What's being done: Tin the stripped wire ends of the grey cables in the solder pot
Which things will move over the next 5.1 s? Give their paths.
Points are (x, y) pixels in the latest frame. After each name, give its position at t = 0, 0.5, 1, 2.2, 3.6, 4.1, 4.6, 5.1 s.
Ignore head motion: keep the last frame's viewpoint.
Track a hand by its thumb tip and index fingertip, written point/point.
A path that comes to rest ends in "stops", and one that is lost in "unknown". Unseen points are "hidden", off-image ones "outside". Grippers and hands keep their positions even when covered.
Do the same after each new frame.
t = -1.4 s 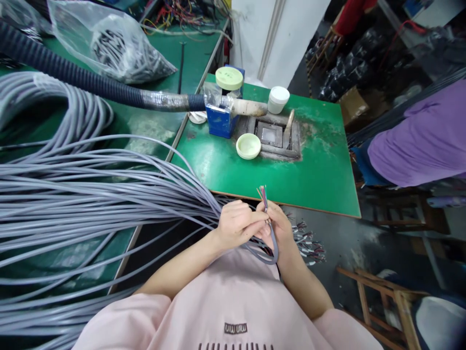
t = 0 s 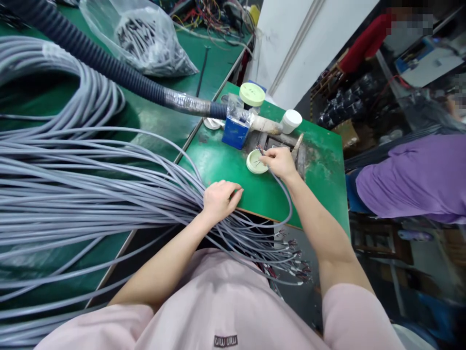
grey cable with stripped wire ends: (282, 187) (282, 187) (299, 174) (296, 175) (299, 178) (298, 178) (290, 205) (276, 229)
left hand: (242, 190)/(240, 190) (243, 191)/(240, 191) (242, 191)/(241, 192) (243, 192)/(241, 193) (242, 192)/(241, 194) (242, 192)/(241, 193) (252, 195)/(250, 190) (270, 203)/(268, 199)
right hand: (260, 158)/(264, 164) (257, 160)/(259, 165) (284, 145)/(286, 152) (280, 146)/(284, 153) (285, 149)/(287, 153) (285, 150)/(286, 154) (282, 175)/(283, 181) (272, 198)/(272, 207)

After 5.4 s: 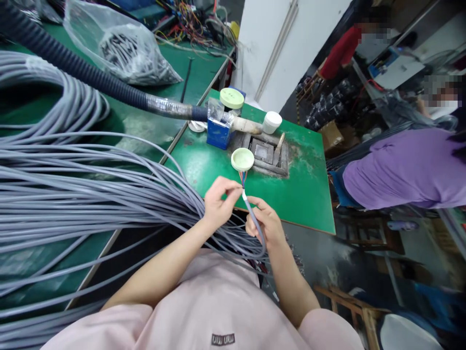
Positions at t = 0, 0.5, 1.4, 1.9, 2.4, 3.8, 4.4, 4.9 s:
grey cable with stripped wire ends: (254, 218) (259, 234) (248, 247) (244, 247) (236, 238) (245, 231) (242, 227) (243, 225)
left hand: (245, 191)/(246, 192) (253, 204)/(254, 200) (261, 227)/(258, 241) (257, 227)/(260, 241) (246, 217)/(247, 228) (247, 216)/(251, 218) (240, 207)/(245, 210) (238, 198)/(242, 203)
right hand: (253, 206)/(246, 199) (255, 219)/(261, 201) (272, 208)/(266, 215) (264, 222)/(255, 217) (271, 199)/(267, 203) (249, 196)/(246, 204) (254, 204)/(249, 203) (246, 220)/(235, 213)

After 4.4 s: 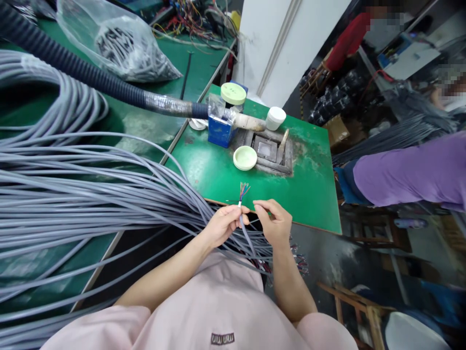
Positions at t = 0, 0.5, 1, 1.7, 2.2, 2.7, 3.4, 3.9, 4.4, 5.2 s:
grey cable with stripped wire ends: (245, 229) (246, 227) (298, 177) (286, 163) (285, 162) (314, 149) (308, 151) (311, 152) (257, 219) (257, 241)
left hand: (243, 209)/(249, 211) (240, 200)/(245, 204) (218, 180)/(220, 178) (215, 179)/(215, 178) (215, 180)/(216, 179) (211, 180)/(212, 175) (210, 180)/(211, 175) (210, 180)/(211, 176) (245, 208)/(252, 209) (257, 225)/(251, 236)
right hand: (258, 206)/(252, 205) (249, 222)/(237, 215) (277, 164)/(270, 158) (256, 147)/(253, 148) (255, 146)/(252, 148) (282, 131)/(277, 135) (288, 130)/(285, 135) (290, 132)/(285, 136) (260, 226)/(250, 222) (255, 240)/(253, 242)

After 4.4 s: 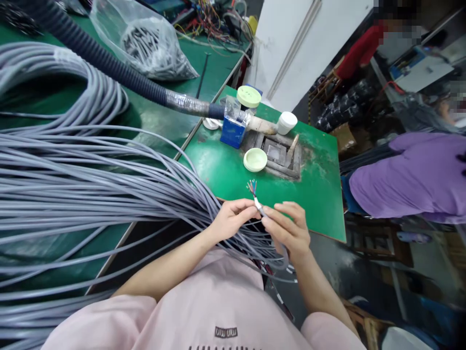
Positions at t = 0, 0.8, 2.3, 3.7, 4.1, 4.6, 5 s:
grey cable with stripped wire ends: (268, 220) (266, 241) (261, 238) (262, 237) (269, 236) (276, 228) (287, 208)
left hand: (257, 208)/(263, 209) (267, 226)/(259, 236) (269, 220)/(254, 223) (264, 208)/(261, 205) (263, 205)/(257, 208) (260, 206)/(255, 208) (251, 194)/(249, 190)
right hand: (270, 227)/(262, 222) (263, 240)/(261, 242) (259, 236)/(259, 242) (260, 236)/(258, 238) (264, 232)/(260, 227) (263, 207)/(260, 210) (269, 189)/(267, 195)

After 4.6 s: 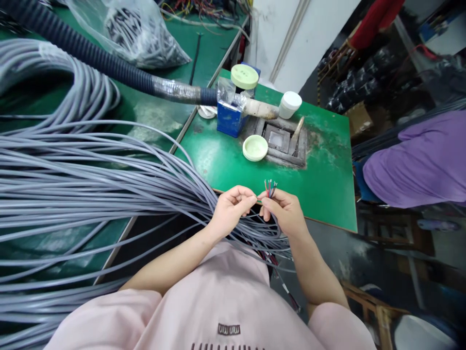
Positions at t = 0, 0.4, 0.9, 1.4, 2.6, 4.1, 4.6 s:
grey cable with stripped wire ends: (276, 220) (287, 198) (293, 194) (291, 193) (306, 182) (264, 240) (259, 245)
left hand: (258, 197)/(253, 199) (249, 184)/(247, 181) (230, 168)/(230, 170) (230, 169)/(231, 171) (231, 169)/(232, 171) (270, 211)/(271, 222) (270, 218)/(264, 227)
right hand: (261, 198)/(258, 201) (267, 178)/(266, 185) (259, 144)/(259, 149) (257, 145)/(258, 148) (286, 139)/(287, 141) (266, 235)/(249, 246) (263, 234)/(247, 245)

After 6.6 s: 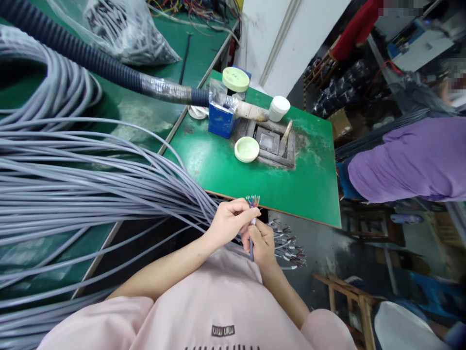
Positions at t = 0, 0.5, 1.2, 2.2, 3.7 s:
grey cable with stripped wire ends: (251, 245) (251, 246) (251, 246) (251, 246) (289, 247)
left hand: (259, 209)/(248, 227) (264, 212)/(248, 225) (263, 212)/(249, 223) (262, 210)/(249, 224) (256, 207)/(256, 206)
right hand: (250, 225)/(242, 235) (252, 226)/(242, 236) (251, 226)/(242, 236) (251, 226)/(241, 236) (298, 239)/(290, 242)

